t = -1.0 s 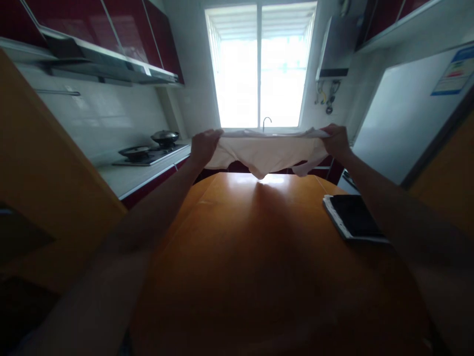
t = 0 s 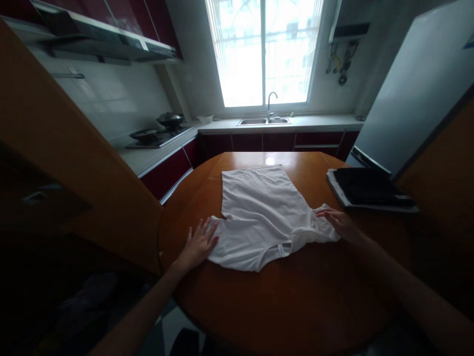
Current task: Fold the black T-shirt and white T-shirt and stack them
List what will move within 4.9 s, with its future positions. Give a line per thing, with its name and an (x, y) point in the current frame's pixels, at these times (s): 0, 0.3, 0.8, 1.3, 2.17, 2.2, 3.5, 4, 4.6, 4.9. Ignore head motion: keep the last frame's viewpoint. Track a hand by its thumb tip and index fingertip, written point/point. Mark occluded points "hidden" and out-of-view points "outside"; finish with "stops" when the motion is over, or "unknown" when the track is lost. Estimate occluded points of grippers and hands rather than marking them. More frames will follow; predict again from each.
white T-shirt: (262, 218) (262, 222) (263, 226) (263, 226) (266, 234) (265, 235) (269, 218) (269, 218) (269, 218) (272, 221)
left hand: (217, 236)/(218, 222) (214, 233)/(215, 221) (247, 278)/(258, 256) (233, 230)/(236, 218) (236, 178)/(238, 173) (237, 178)/(238, 174) (252, 247)/(258, 224) (249, 253)/(252, 232) (204, 226)/(198, 218) (195, 231)/(191, 232)
right hand: (321, 218)/(313, 219) (314, 239)/(307, 222) (301, 274)/(289, 248) (301, 236)/(293, 224) (293, 180)/(291, 175) (292, 180)/(290, 175) (287, 240)/(281, 223) (298, 244)/(297, 226) (301, 218)/(302, 206) (275, 223)/(274, 215)

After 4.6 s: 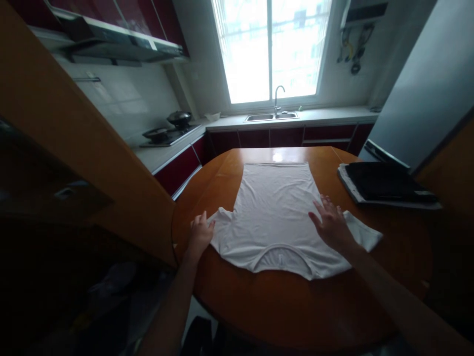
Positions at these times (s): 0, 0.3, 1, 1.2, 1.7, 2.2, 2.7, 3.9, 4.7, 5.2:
left hand: (214, 220)/(209, 212) (207, 224)/(202, 225) (211, 216)/(208, 213) (236, 216)/(234, 209) (246, 209)/(248, 208) (250, 211)/(252, 209) (254, 217)/(252, 206) (254, 218)/(253, 206) stops
right hand: (311, 213)/(312, 201) (284, 218)/(283, 210) (287, 219)/(282, 215) (288, 219)/(283, 215) (284, 225)/(279, 223) (263, 262)/(253, 243) (263, 261)/(255, 247) (262, 260)/(255, 246) (265, 250)/(257, 240) (277, 228)/(271, 224)

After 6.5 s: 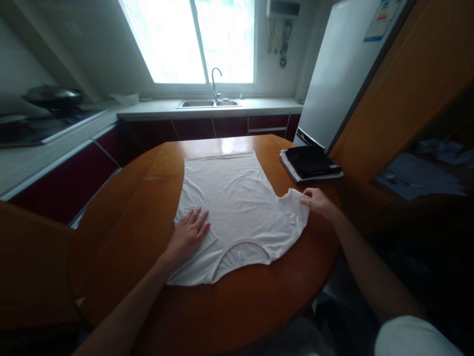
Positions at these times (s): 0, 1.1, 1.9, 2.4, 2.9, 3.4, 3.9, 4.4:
left hand: (208, 224)/(207, 212) (242, 228)/(248, 220) (253, 223)/(255, 220) (199, 214)/(203, 211) (210, 233)/(207, 216) (215, 233)/(210, 216) (215, 236)/(213, 220) (215, 237)/(212, 219)
right hand: (299, 201)/(300, 201) (265, 193)/(269, 199) (263, 198)/(268, 200) (265, 196)/(264, 193) (255, 215)/(259, 198) (252, 216)/(256, 198) (253, 219)/(255, 202) (254, 219)/(255, 202)

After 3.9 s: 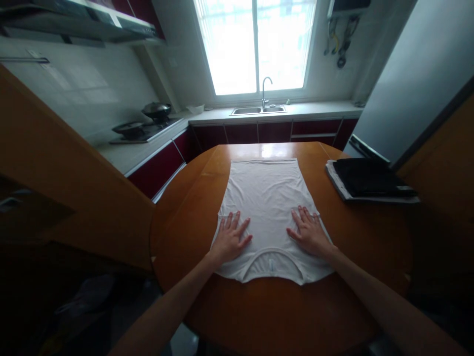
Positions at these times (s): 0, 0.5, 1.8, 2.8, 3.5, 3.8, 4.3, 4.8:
white T-shirt: (267, 215) (267, 215) (267, 215) (269, 226) (267, 212) (268, 211) (267, 204) (266, 198)
left hand: (250, 236)/(249, 219) (250, 236)/(249, 219) (230, 263)/(235, 254) (215, 287)/(216, 293) (228, 219)/(226, 223) (224, 223)/(224, 221) (220, 203)/(219, 201) (227, 192)/(225, 192)
right hand: (289, 228)/(292, 211) (289, 228)/(292, 211) (311, 250)/(305, 245) (328, 286)/(328, 292) (302, 214)/(304, 219) (305, 215)/(307, 219) (309, 195)/(309, 198) (301, 187)/(300, 189)

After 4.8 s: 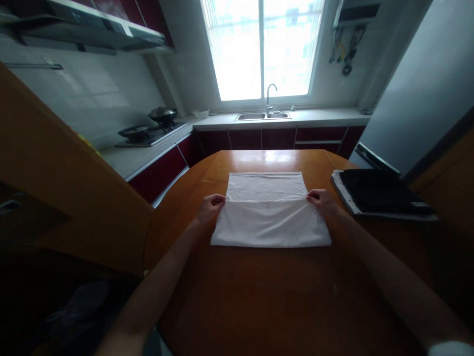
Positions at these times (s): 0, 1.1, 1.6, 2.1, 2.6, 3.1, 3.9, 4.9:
left hand: (228, 203)/(226, 202) (250, 218)/(249, 205) (258, 225)/(257, 210) (255, 222)/(253, 208) (232, 209)/(232, 203) (231, 209)/(231, 205) (231, 210)/(232, 206) (244, 217)/(242, 207)
right hand: (306, 199)/(305, 201) (288, 214)/(291, 202) (283, 220)/(285, 206) (285, 218)/(288, 203) (319, 203)/(318, 203) (313, 212)/(314, 213) (310, 206)/(310, 207) (299, 213)/(304, 202)

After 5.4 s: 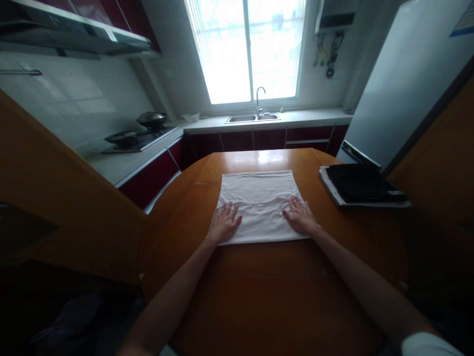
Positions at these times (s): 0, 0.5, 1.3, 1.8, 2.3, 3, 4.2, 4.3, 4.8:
white T-shirt: (261, 208) (260, 208) (260, 218) (263, 264) (261, 236) stops
left hand: (240, 217)/(238, 205) (216, 244)/(221, 234) (201, 255)/(208, 256) (172, 297)/(178, 304) (207, 215)/(210, 217) (224, 208)/(226, 201) (227, 212)/(228, 205) (224, 210)/(225, 207) (220, 213)/(219, 211)
right hand: (283, 210)/(287, 199) (309, 231)/(303, 222) (322, 246)/(318, 249) (358, 281)/(360, 290) (301, 207)/(301, 209) (292, 202)/(289, 199) (290, 207)/(294, 198) unknown

